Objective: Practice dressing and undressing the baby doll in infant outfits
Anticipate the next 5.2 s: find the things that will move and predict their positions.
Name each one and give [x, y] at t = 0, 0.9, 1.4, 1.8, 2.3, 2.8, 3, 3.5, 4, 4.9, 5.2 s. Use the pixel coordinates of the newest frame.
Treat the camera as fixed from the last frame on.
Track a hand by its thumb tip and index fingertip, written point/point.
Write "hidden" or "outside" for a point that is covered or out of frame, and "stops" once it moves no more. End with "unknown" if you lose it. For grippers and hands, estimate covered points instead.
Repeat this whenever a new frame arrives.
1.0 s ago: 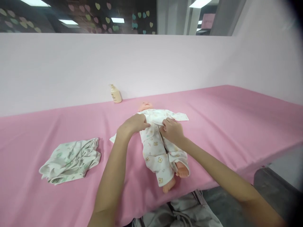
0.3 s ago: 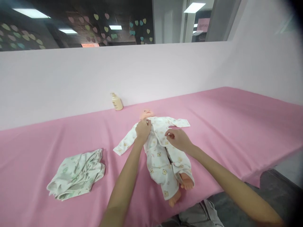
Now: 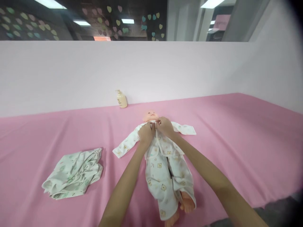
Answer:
left hand: [154, 124]/[153, 125] [152, 123]/[153, 123] [154, 123]/[155, 122] [155, 129]/[156, 124] [154, 129]/[156, 122] [155, 128]/[158, 121] [156, 130]/[158, 125] [158, 138]/[160, 131] [160, 138]/[162, 131] [155, 130]/[153, 130] [156, 132]/[153, 128]
right hand: [159, 122]/[156, 123] [157, 123]/[155, 122] [157, 125]/[155, 124] [158, 129]/[156, 129] [160, 128]/[158, 125] [159, 126]/[156, 122] [161, 132]/[161, 134] [163, 138]/[164, 140] [165, 140]/[165, 141] [159, 127]/[156, 127] [167, 125]/[163, 122]

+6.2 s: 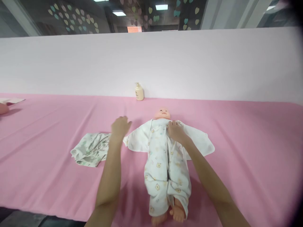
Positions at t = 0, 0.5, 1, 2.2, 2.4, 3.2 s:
white baby pants with yellow prints: [167, 169] [166, 188] [167, 207] [165, 224] [168, 216] outside
left hand: [139, 122]/[136, 118] [168, 157]/[164, 139] [163, 159]/[161, 149] [163, 197]/[160, 179] outside/[157, 184] [155, 224]/[166, 191]
right hand: [168, 129]/[168, 129] [169, 151]/[173, 141] [172, 165]/[176, 154] [174, 189]/[174, 178] [173, 225]/[178, 182] [182, 216]/[178, 186]

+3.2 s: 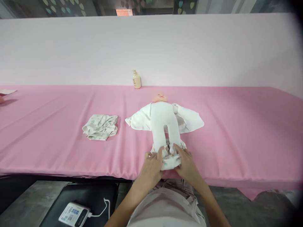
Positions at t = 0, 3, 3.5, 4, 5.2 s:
white baby pants with yellow prints: [168, 156] outside [172, 204] [170, 191] [207, 162]
right hand: [177, 163]/[173, 145] outside unknown

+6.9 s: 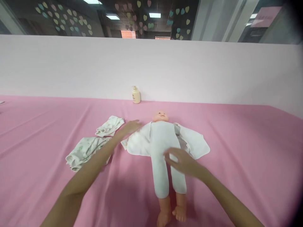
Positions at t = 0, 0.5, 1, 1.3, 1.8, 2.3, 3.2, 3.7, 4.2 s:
baby doll: [165, 145] [165, 144] [169, 142] [171, 140] [171, 144] [170, 142] [149, 130] [144, 118] [145, 122]
white baby shirt with yellow prints: [182, 140] [177, 140] [181, 142] [184, 142] [185, 142] [188, 145] [180, 145] stops
right hand: [166, 157]/[162, 157] [148, 134]/[148, 128] [158, 126]/[156, 119] [162, 124]/[160, 116] [160, 130]/[159, 123] [189, 137]/[185, 129] [157, 121]/[153, 120] unknown

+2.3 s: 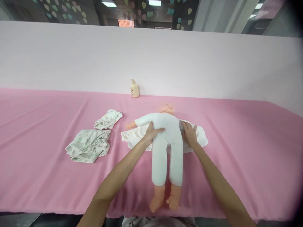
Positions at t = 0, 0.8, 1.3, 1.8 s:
baby doll: [168, 136] [147, 123] [142, 112] [143, 115]
white baby shirt with yellow prints: [185, 138] [177, 138] stops
left hand: [166, 128]/[159, 122] [140, 116]/[138, 107] [136, 119]/[134, 112] [137, 121]/[133, 116]
right hand: [186, 131]/[182, 122] [154, 114]/[151, 114] unknown

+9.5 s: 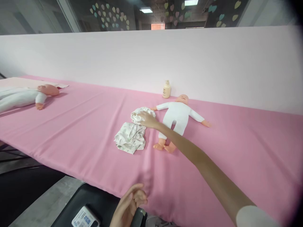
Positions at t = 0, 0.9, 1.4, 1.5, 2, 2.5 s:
pale green patterned baby outfit: [130, 137] [136, 142] outside outside [294, 205] [259, 174]
left hand: [133, 192]/[141, 186] [151, 203]/[154, 200] [171, 181]/[171, 180] [176, 175]/[177, 173] [195, 174]/[198, 178] [191, 178]/[194, 184]

